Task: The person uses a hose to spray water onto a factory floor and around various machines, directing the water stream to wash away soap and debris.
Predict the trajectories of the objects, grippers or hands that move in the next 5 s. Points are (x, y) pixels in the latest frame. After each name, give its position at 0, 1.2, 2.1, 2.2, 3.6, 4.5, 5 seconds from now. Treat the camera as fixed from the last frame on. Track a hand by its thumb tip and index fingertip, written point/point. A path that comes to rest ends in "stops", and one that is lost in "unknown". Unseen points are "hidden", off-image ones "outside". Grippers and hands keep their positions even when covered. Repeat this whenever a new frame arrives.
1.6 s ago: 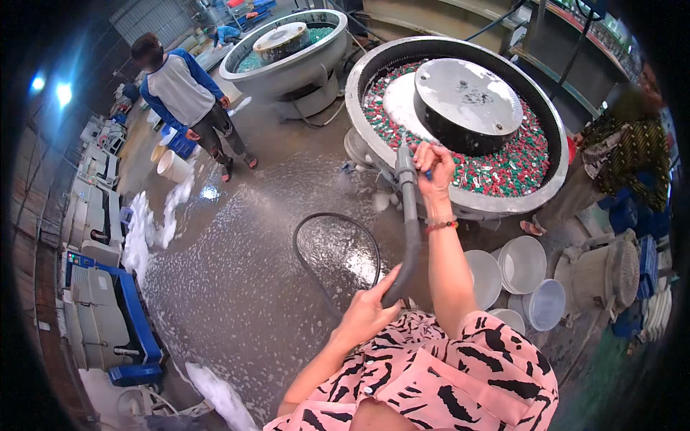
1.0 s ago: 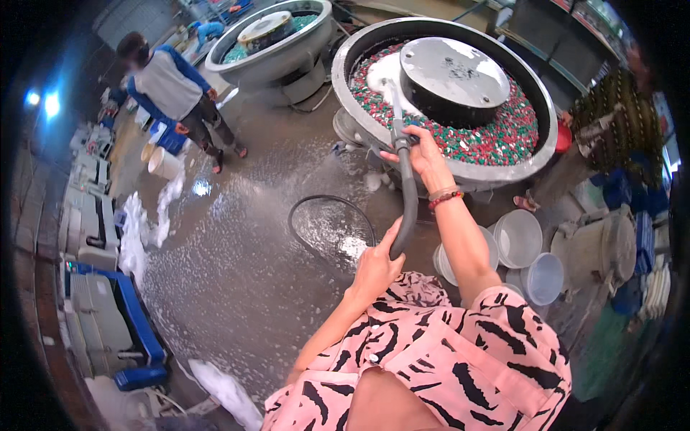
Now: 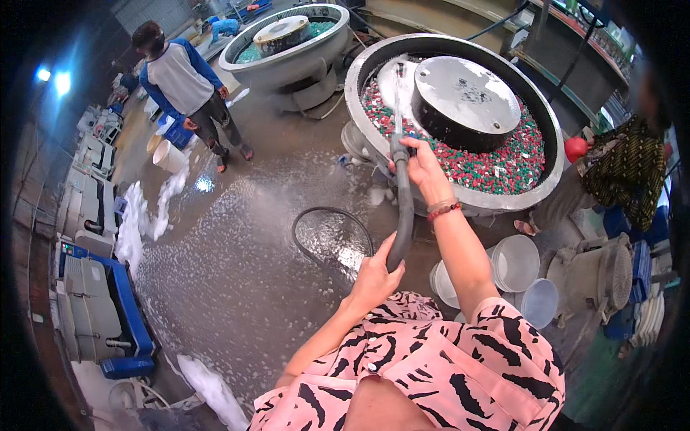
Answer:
dark grey hose with blue valve: (405, 213) (405, 230) (411, 240) (410, 240) (416, 232) (420, 224) (419, 217)
left hand: (401, 261)/(395, 229) (397, 284)/(391, 254) (404, 291)/(399, 262) (404, 291)/(398, 262) (413, 281)/(405, 253) (411, 271)/(404, 242) (418, 264)/(411, 233)
right hand: (403, 137)/(398, 139) (402, 151)/(397, 151) (407, 161)/(401, 160) (408, 161)/(401, 160) (415, 153)/(409, 154) (412, 145)/(403, 147) (413, 147)/(408, 147)

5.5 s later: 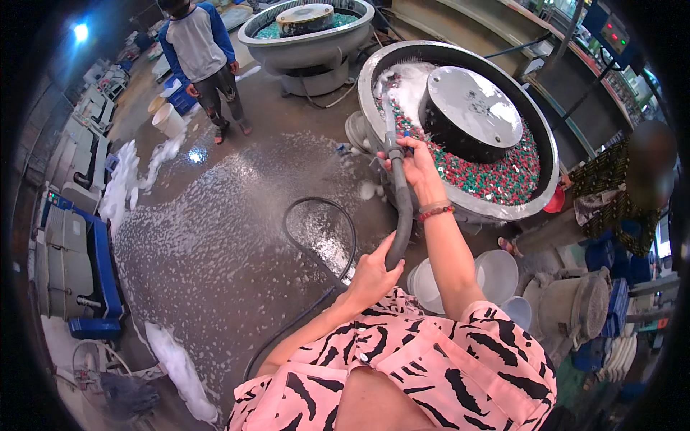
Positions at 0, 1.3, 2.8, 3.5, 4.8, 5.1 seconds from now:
dark grey hose with blue valve: (404, 211) (382, 222) (356, 249) (298, 277) (216, 328) (199, 333)
left hand: (401, 262)/(394, 233) (377, 255)/(369, 236) (354, 270)/(350, 252) (314, 270)/(301, 273) (212, 365)/(206, 363) (203, 369)/(200, 368)
right hand: (400, 139)/(393, 140) (376, 178)/(375, 178) (353, 221)/(351, 225) (310, 213)/(311, 218) (225, 290)/(220, 286) (205, 299)/(203, 296)

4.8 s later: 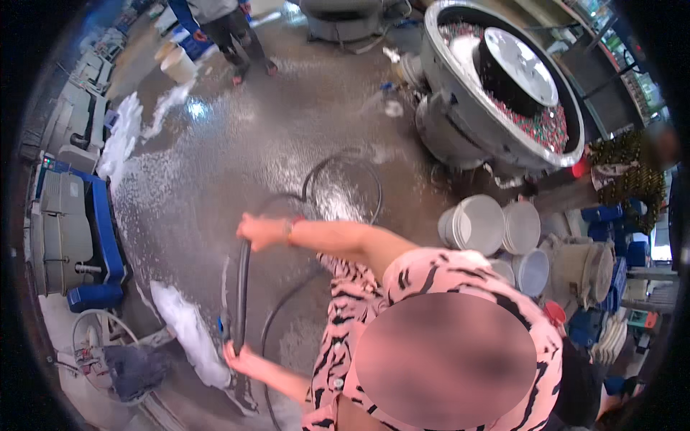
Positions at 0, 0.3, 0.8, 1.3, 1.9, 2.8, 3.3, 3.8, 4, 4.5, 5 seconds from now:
dark grey hose with blue valve: (241, 296) (219, 305) (210, 285) (222, 273) (218, 296) (172, 265) (190, 277) (187, 324) (191, 335) (200, 350) (216, 379)
left hand: (236, 344)/(229, 343) (225, 351)/(221, 349) (201, 299)/(199, 295) (198, 304)/(193, 305) (218, 338)/(219, 347) (163, 301)/(167, 310) (191, 317)/(195, 326) (204, 354)/(207, 362) (208, 368)/(211, 376) (225, 382)/(228, 383) (242, 403)/(243, 404)
right hand: (255, 247)/(248, 241) (225, 259)/(222, 256) (228, 251)/(229, 247) (242, 228)/(244, 224) (208, 248)/(210, 244) (176, 227)/(178, 224) (185, 241)/(187, 238) (165, 291)/(166, 287) (173, 304)/(174, 301) (179, 326)/(180, 323) (192, 359)/(192, 356)

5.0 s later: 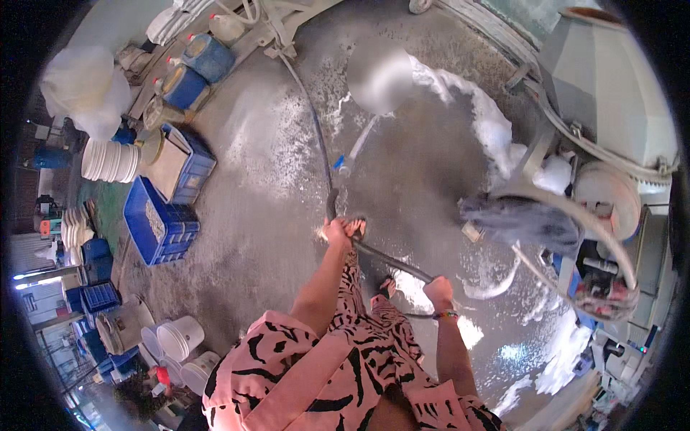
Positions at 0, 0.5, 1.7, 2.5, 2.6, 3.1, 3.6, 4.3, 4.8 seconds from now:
dark grey hose with blue valve: (388, 260) (365, 227) (405, 153) (378, 117) (374, 114) (367, 86) (375, 92) (401, 116) (415, 144)
left hand: (343, 218)/(343, 214) (313, 199)/(312, 197) (378, 108)/(372, 105) (341, 86)/(335, 88) (337, 87)/(333, 89) (325, 67)/(327, 66) (347, 63)/(345, 63) (378, 86)/(375, 85) (408, 103)/(400, 102)
right hand: (431, 286)/(434, 285) (411, 248)/(415, 248) (436, 196)/(438, 201) (419, 148)/(426, 153) (417, 144)/(423, 150) (414, 112)/(418, 117) (415, 121)/(420, 127) (441, 151)/(442, 157) (439, 196)/(437, 201)

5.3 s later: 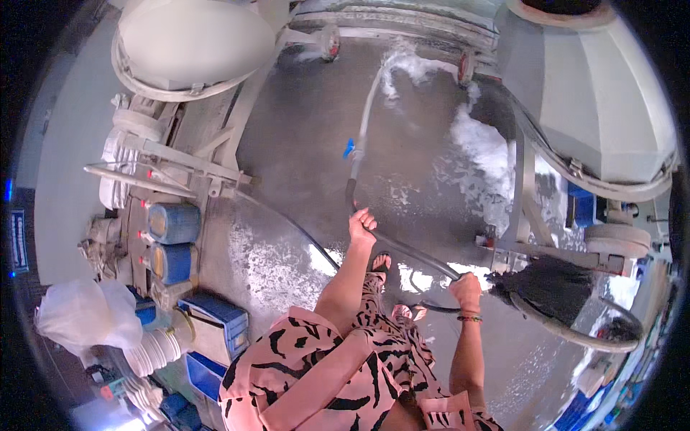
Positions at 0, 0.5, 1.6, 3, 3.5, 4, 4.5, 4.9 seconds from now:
dark grey hose with blue valve: (410, 251) (393, 257) (442, 329) (482, 377) (504, 393) (530, 383) (554, 364) (572, 356)
left hand: (364, 209)/(357, 202) (347, 223)/(342, 232) (417, 282)/(413, 281) (467, 336)/(460, 336) (506, 352)/(506, 348) (516, 348)/(512, 351) (538, 334)/(537, 331) (557, 330)/(556, 326)
right hand: (458, 283)/(460, 283) (444, 282)/(449, 283) (477, 367)/(477, 366) (500, 411)/(500, 411) (511, 423)/(510, 422) (541, 407)/(541, 406) (569, 381)/(571, 378) (586, 370)/(587, 367)

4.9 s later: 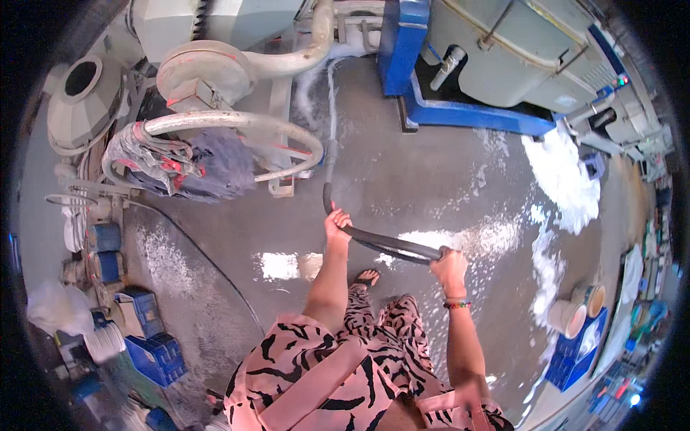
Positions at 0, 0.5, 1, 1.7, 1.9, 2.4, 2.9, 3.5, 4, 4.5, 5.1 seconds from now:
dark grey hose with blue valve: (388, 241) (416, 209) (420, 232) (409, 175) (415, 173) (444, 191) (432, 185) (415, 217) (444, 266) (477, 298) (517, 343)
left hand: (339, 209)/(332, 204) (357, 180)/(348, 175) (361, 235)/(359, 243) (351, 160)/(337, 156) (360, 156)/(350, 154) (391, 170)/(392, 169) (377, 156)/(366, 150) (353, 198)/(351, 200) (430, 220)/(429, 215) (506, 262)/(507, 259) (543, 336)/(543, 326)
right hand: (438, 259)/(440, 254) (462, 221)/(463, 219) (463, 216)/(464, 214) (455, 178)/(456, 178) (461, 182)/(462, 180) (485, 204)/(486, 203) (477, 200)/(477, 198) (473, 228)/(470, 225) (467, 305)/(468, 303) (461, 338)/(461, 333) (443, 427)/(440, 429)

